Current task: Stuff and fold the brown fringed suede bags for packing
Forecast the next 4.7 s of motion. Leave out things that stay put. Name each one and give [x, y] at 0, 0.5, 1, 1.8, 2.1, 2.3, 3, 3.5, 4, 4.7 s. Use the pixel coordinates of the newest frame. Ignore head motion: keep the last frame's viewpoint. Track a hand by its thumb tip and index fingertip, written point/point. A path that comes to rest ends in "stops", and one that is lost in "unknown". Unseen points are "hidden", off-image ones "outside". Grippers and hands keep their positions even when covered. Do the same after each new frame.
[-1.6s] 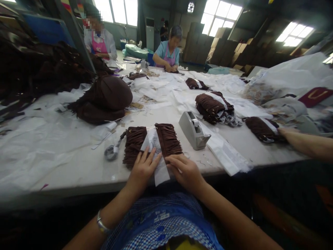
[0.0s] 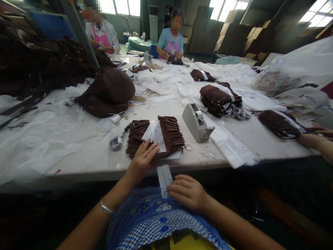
white tissue paper strip: [164, 179] [163, 178] [161, 165] [156, 144] [156, 142] stops
left hand: [152, 158]/[160, 148] [152, 159]/[158, 152] [150, 162]/[156, 152] [153, 161]/[153, 151] [156, 158]/[158, 152] [157, 158]/[159, 153] [157, 158]/[161, 150] [156, 158]/[159, 149] [149, 143]/[152, 134] [149, 141]/[153, 134]
right hand: [173, 196]/[169, 197] [170, 194]/[166, 194] [169, 173]/[164, 174] [156, 142]/[157, 141] [156, 141]/[157, 139] [156, 140]/[157, 137] [162, 142]/[158, 139] [158, 144]/[157, 136] [157, 143]/[157, 137] [157, 145]/[159, 143]

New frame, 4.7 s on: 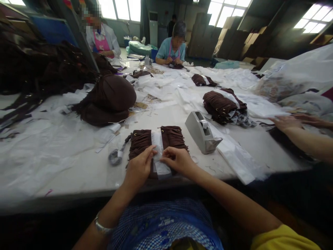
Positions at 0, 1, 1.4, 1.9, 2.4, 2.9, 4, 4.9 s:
left hand: [152, 155]/[156, 147] [158, 172]/[162, 169] [159, 172]/[158, 158] [162, 175]/[163, 168] [160, 178]/[169, 169] [157, 179]/[170, 169] [158, 179]/[170, 169] [160, 178]/[170, 169]
right hand: [161, 160]/[162, 157] [162, 157]/[162, 156] [161, 157]/[164, 157] [160, 156]/[162, 155] [164, 151]/[164, 149] [216, 132]/[213, 137] [214, 160]/[208, 160] [160, 148]/[162, 140]

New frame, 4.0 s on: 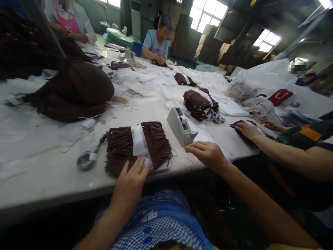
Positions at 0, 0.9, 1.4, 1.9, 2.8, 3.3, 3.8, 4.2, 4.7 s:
white tissue paper strip: [139, 144] [140, 147] [139, 144] [139, 145] [138, 140] stops
left hand: [138, 173]/[151, 163] [140, 172]/[150, 162] [140, 171]/[149, 162] [122, 168]/[131, 158] [106, 155]/[106, 158] [100, 168]/[103, 168] [105, 156]/[115, 152] [89, 161]/[88, 167] [95, 157]/[96, 163]
right hand: [190, 150]/[185, 151] [141, 142]/[143, 134] [148, 148]/[140, 149] [155, 173]/[145, 166] [148, 163]/[138, 158] [114, 163]/[111, 160] [115, 165]/[110, 161] [124, 167]/[118, 163] [123, 168]/[119, 166]

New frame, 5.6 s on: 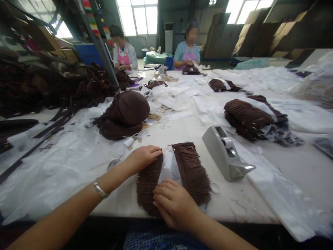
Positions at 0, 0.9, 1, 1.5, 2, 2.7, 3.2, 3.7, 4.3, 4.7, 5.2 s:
brown fringed suede bag: [173, 176] [170, 180] [170, 182] [169, 183] [170, 182] [169, 183] [169, 185] [168, 181] [167, 180] [166, 182] [171, 185]
white tissue paper strip: [170, 167] [168, 171] [168, 171] [167, 173] [167, 172] [166, 173] [166, 171] [171, 179] [171, 178] [172, 181] [175, 187]
left hand: [155, 156]/[162, 152] [130, 159]/[137, 157] [126, 160]/[133, 159] [131, 166]/[137, 169] [134, 164]/[136, 164] [135, 164]/[143, 164] [158, 172]/[161, 158] [156, 173]/[159, 159] [157, 174]/[159, 160] [157, 175]/[159, 160] [152, 211]/[162, 203]
right hand: [156, 203]/[152, 200] [154, 207]/[152, 206] [154, 207]/[152, 205] [154, 206]/[152, 206] [154, 207]/[152, 206] [154, 206]/[152, 205] [162, 189]/[157, 185] [199, 149]/[200, 150] [193, 170]/[188, 168] [204, 189]/[198, 185] [213, 210]/[207, 209]

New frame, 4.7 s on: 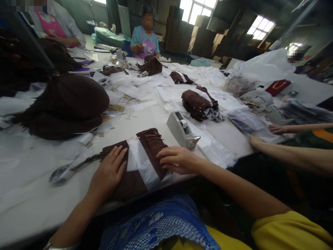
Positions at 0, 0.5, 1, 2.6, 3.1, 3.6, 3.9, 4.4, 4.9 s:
brown fringed suede bag: [135, 165] [139, 165] [138, 171] [146, 189] [186, 118] [200, 94] [202, 89] stops
brown fringed suede bag: [61, 126] [61, 126] [61, 126] [61, 126] [61, 126] [61, 126] [61, 126] [52, 117] [29, 118]
white tissue paper strip: [140, 162] [143, 163] [142, 164] [131, 174] [182, 116] [206, 88] [209, 90] stops
left hand: [126, 164]/[127, 149] [125, 195]/[134, 184] [128, 193]/[132, 177] unknown
right hand: [168, 162]/[164, 160] [176, 174]/[171, 175] [161, 179]/[159, 172] [151, 141]/[148, 143] unknown

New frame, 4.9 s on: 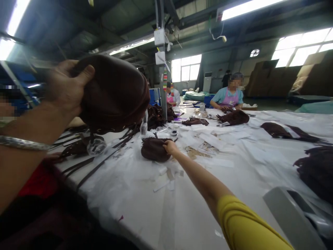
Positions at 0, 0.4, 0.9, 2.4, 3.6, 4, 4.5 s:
brown fringed suede bag: [110, 94] [141, 111] [215, 165] [213, 229] [211, 234] [210, 235] [208, 234]
left hand: [96, 69]/[87, 64] [131, 86]/[129, 84] [207, 152]/[203, 140] [198, 249]/[198, 233] outside/[184, 238] [186, 248]/[183, 233] outside/[179, 241]
right hand: [162, 148]/[164, 146] [182, 119]/[171, 119] [246, 192]/[244, 157] outside outside outside outside

